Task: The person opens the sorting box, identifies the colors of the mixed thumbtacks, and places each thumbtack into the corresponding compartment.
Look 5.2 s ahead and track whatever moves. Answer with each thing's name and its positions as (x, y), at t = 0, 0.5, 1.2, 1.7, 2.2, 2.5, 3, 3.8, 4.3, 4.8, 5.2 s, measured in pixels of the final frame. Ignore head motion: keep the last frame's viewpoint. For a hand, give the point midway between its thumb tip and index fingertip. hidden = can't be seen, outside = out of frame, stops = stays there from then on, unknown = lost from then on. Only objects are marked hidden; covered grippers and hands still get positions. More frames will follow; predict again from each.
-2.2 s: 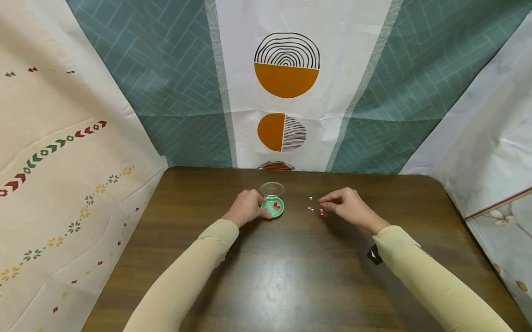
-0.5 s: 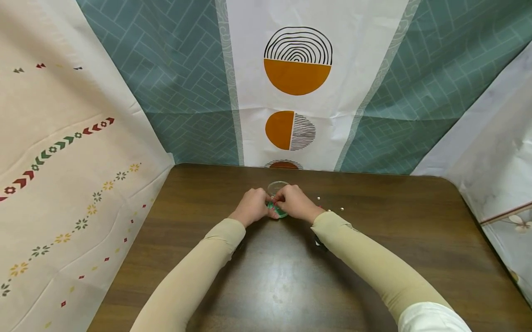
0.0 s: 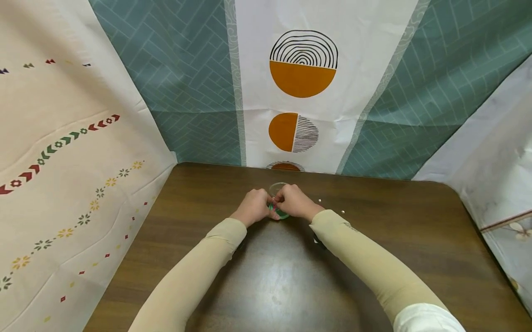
pink thumbtack: (322, 213) (322, 213) (322, 213) (322, 213) (322, 213) (322, 213) (322, 213) (322, 213) (322, 213) (322, 205) (314, 199)
right hand: (273, 206) (275, 206) (294, 193) (326, 200) (323, 207) (320, 208) (318, 210) (320, 211) (320, 215) (320, 204) (311, 199)

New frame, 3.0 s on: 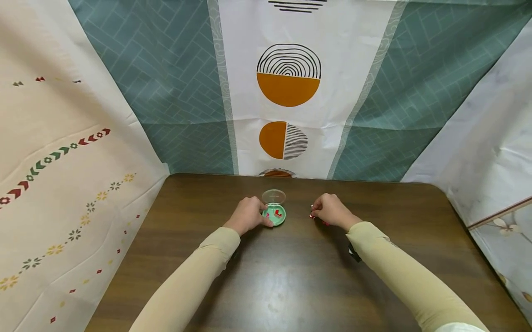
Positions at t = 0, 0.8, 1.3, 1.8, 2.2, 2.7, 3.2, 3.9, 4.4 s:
pink thumbtack: (313, 218) (313, 218) (314, 217) (313, 209) (305, 204) (291, 202) (278, 205) (268, 209) (269, 211)
right hand: (310, 214) (312, 215) (312, 219) (312, 209) (302, 203) (287, 202) (275, 206) (267, 207) (267, 211)

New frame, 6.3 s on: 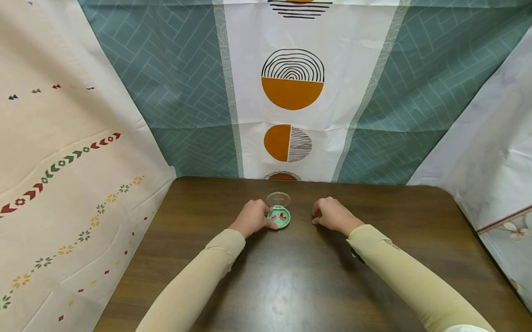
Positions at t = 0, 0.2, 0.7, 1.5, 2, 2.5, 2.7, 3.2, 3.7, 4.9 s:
pink thumbtack: (314, 219) (314, 219) (314, 219) (313, 211) (312, 212) (312, 215) (313, 215) (308, 209) (304, 204) (275, 211)
right hand: (311, 221) (311, 221) (312, 222) (311, 212) (312, 215) (310, 218) (311, 217) (306, 211) (302, 207) (272, 213)

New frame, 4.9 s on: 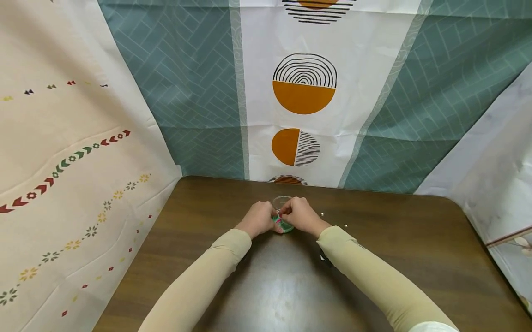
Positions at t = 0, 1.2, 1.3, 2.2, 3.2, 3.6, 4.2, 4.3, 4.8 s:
pink thumbtack: hidden hidden hidden (336, 230) (334, 229) (335, 230) (330, 224) (328, 220) (320, 210)
right hand: (277, 216) (282, 213) (284, 210) (336, 230) (332, 233) (334, 233) (329, 225) (326, 223) (316, 212)

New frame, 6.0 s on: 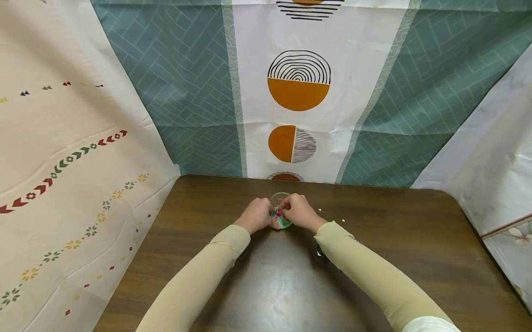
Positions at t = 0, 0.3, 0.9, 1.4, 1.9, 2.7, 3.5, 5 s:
right hand: (279, 212) (277, 210) (277, 211) (282, 210) (322, 204) (328, 228) (327, 230) (326, 221)

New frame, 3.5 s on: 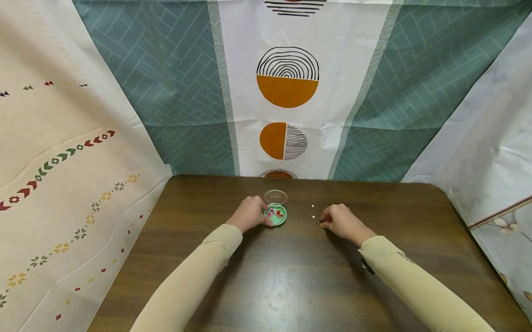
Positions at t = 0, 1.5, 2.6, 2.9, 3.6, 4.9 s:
pink thumbtack: (322, 223) (318, 217) (309, 208) (304, 206) (282, 204) (270, 211)
right hand: (319, 226) (318, 217) (307, 209) (302, 207) (280, 206) (270, 207)

